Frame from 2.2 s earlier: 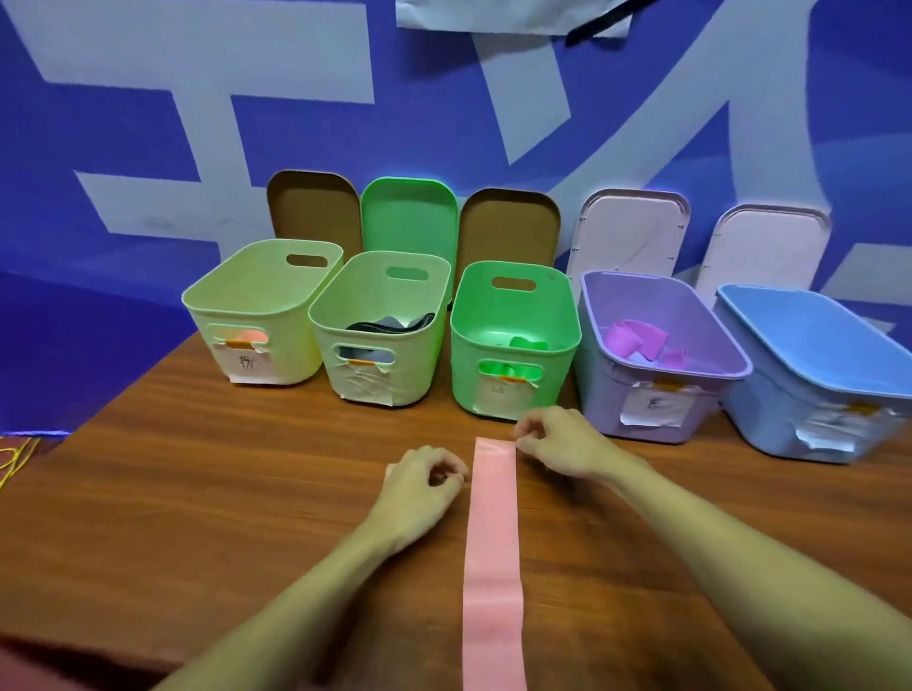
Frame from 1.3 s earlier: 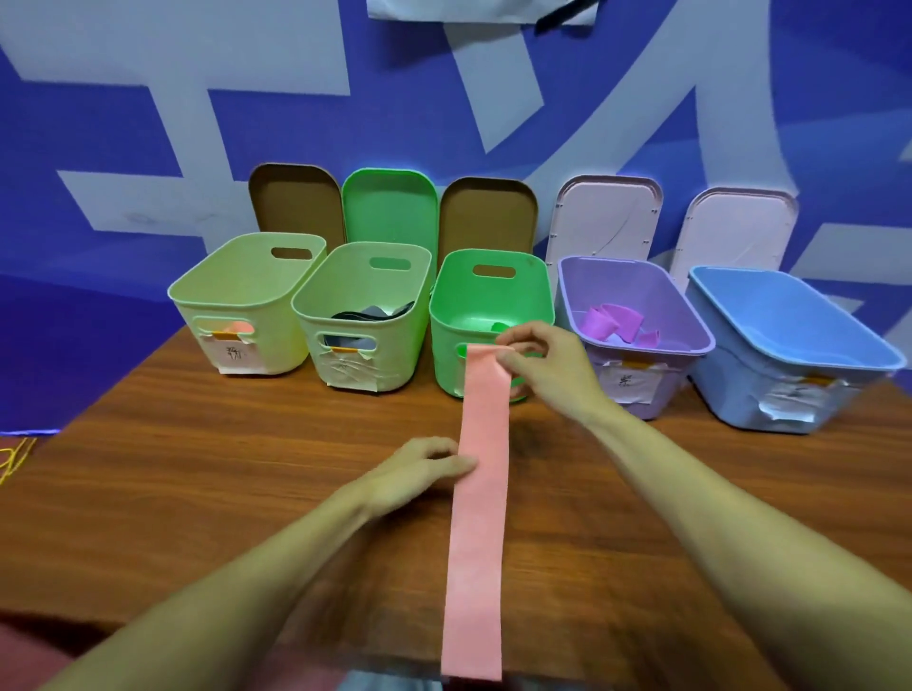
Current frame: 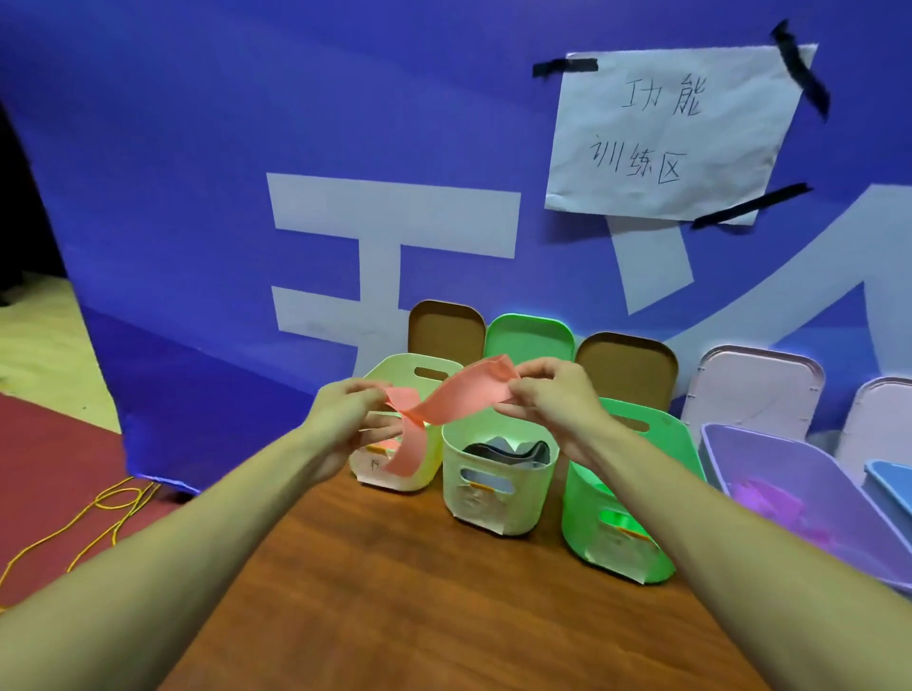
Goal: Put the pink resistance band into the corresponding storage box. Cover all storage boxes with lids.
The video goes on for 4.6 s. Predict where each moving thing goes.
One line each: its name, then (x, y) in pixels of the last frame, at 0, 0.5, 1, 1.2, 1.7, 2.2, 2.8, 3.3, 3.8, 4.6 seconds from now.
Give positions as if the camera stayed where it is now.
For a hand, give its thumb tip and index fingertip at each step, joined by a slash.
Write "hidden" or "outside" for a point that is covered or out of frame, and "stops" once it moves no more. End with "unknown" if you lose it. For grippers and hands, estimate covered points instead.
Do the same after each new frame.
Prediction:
pink resistance band: (435, 409) (399, 428) (399, 428) (399, 428) (399, 428) (399, 428) (399, 428) hidden hidden hidden
brown lid: (446, 339) (446, 339) (446, 339) (446, 339) (446, 339) (446, 339) (416, 346) (412, 379) (406, 393) (406, 390)
left hand: (394, 396)/(397, 390) (385, 382)/(398, 368) (375, 414)/(395, 409) (389, 385)/(405, 383) (417, 326)/(425, 327) (396, 295)/(405, 295) (367, 311)/(379, 326) (361, 378)/(366, 376) (357, 398)/(355, 401) (355, 395)/(355, 374)
right hand: (512, 393)/(511, 380) (449, 393)/(438, 389) (512, 422)/(494, 418) (527, 398)/(510, 395) (498, 336)/(489, 332) (463, 308)/(474, 306) (452, 326)/(444, 325) (423, 396)/(447, 389) (415, 421)/(429, 416) (431, 411)/(439, 419)

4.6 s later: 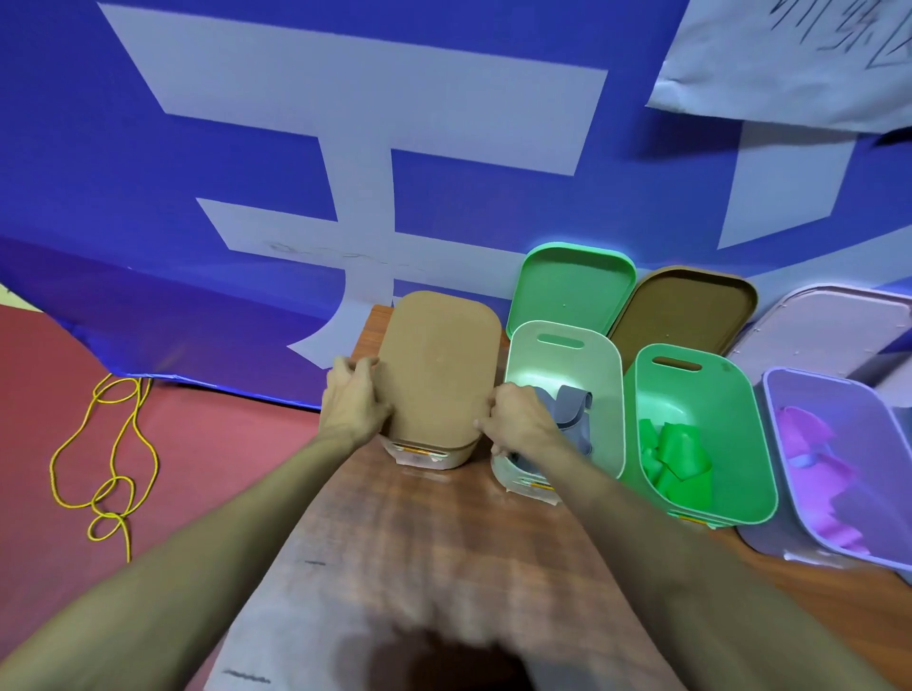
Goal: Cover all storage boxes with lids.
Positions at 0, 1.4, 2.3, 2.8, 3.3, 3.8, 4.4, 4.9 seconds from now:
green lid: (571, 295) (573, 334) (561, 403) stops
brown lid: (683, 318) (683, 318) (683, 318) (683, 318) (683, 318) (683, 318) (682, 331) (716, 378)
left hand: (385, 401)/(373, 362) (539, 325)/(528, 309) (515, 446)/(513, 418) (514, 448)/(512, 425) (535, 406)/(537, 390) (667, 326)/(669, 318) (675, 344)/(679, 341) (695, 398)/(665, 390)
right hand: (483, 422)/(491, 424) (628, 336)/(630, 350) (599, 474)/(610, 456) (595, 475)/(618, 466) (665, 422)/(655, 408) (785, 322)/(771, 292) (759, 315)/(743, 314) (783, 432)/(780, 422)

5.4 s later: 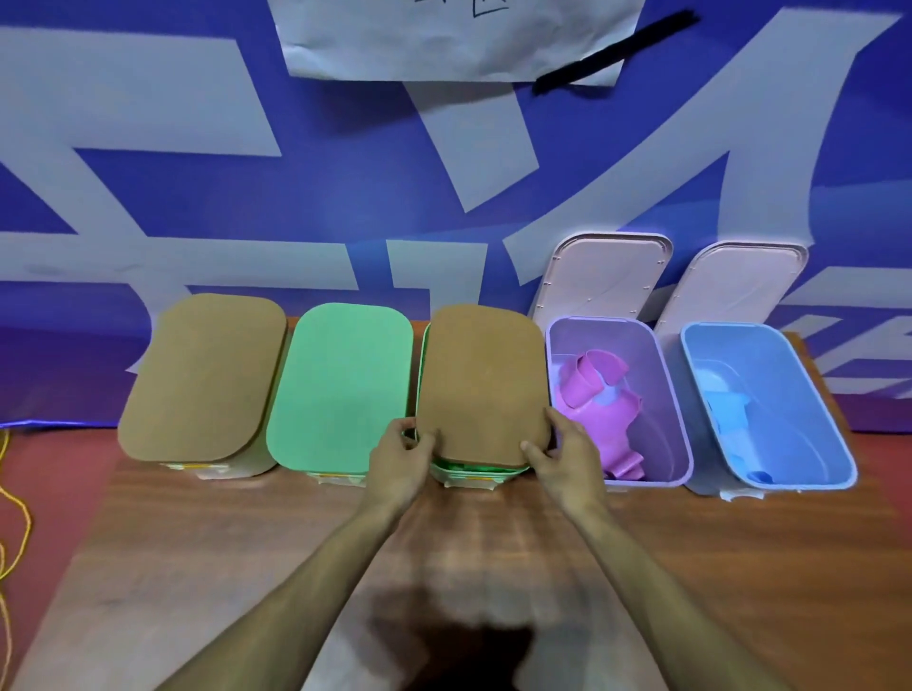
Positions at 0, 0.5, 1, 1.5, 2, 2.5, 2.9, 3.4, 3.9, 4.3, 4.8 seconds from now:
pale pink lid: (600, 282) (600, 282) (600, 282) (600, 282) (600, 282) (600, 282) (600, 282) (619, 316) (610, 392) (607, 400) (611, 402)
left hand: (434, 429)/(422, 425) (427, 441)/(425, 455) (425, 451)/(418, 448) (428, 458)/(433, 448) (438, 449)/(443, 483) (544, 335)/(551, 338) (575, 256)/(570, 243) (593, 308)/(596, 332) (574, 450)/(563, 438) (575, 460)/(564, 443) (573, 463)/(577, 469)
right hand: (522, 445)/(546, 407) (520, 452)/(533, 422) (521, 448)/(529, 409) (522, 450)/(531, 435) (557, 409)/(555, 418) (627, 307)/(613, 300) (653, 254)/(649, 237) (697, 315)/(685, 315) (679, 458)/(679, 452) (678, 460)/(688, 434) (682, 461)/(690, 433)

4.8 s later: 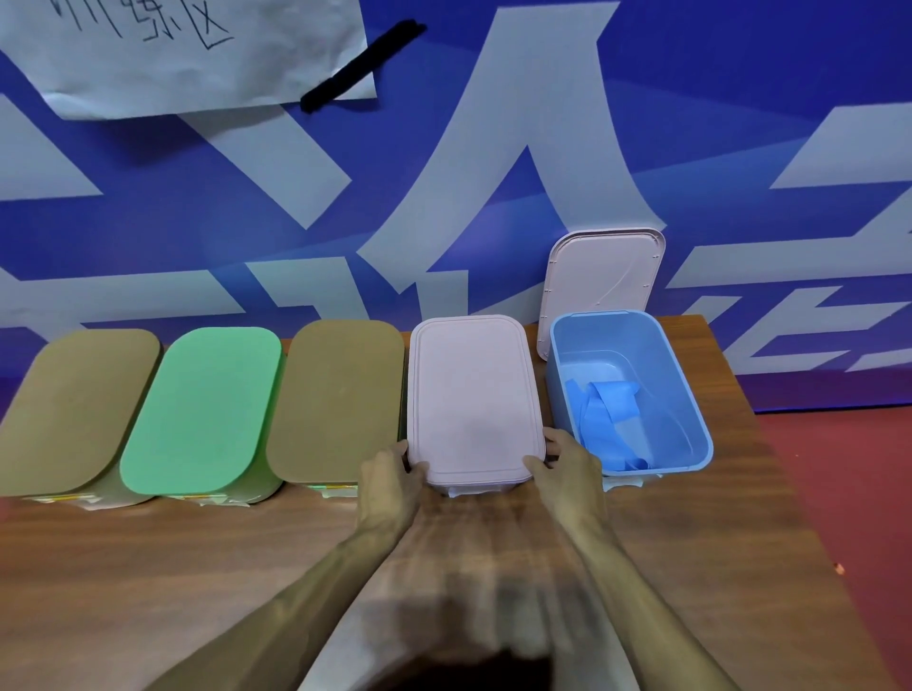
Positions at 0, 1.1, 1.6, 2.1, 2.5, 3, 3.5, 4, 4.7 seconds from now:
pale pink lid: (600, 281) (600, 281) (600, 281) (600, 281) (600, 281) (598, 279) (611, 311) (617, 384) (623, 396)
left hand: (418, 464)/(418, 471) (425, 470)/(420, 455) (425, 474)/(418, 457) (446, 387)/(450, 385) (523, 256)/(532, 252) (547, 279)/(557, 274) (582, 321)/(580, 348) (579, 434)/(572, 419) (582, 446)/(581, 452)
right hand: (527, 454)/(543, 425) (537, 462)/(548, 442) (536, 469)/(549, 447) (559, 388)/(559, 386) (627, 251)/(625, 217) (638, 262)/(627, 229) (692, 321)/(664, 318) (692, 426)/(703, 397) (705, 442)/(703, 418)

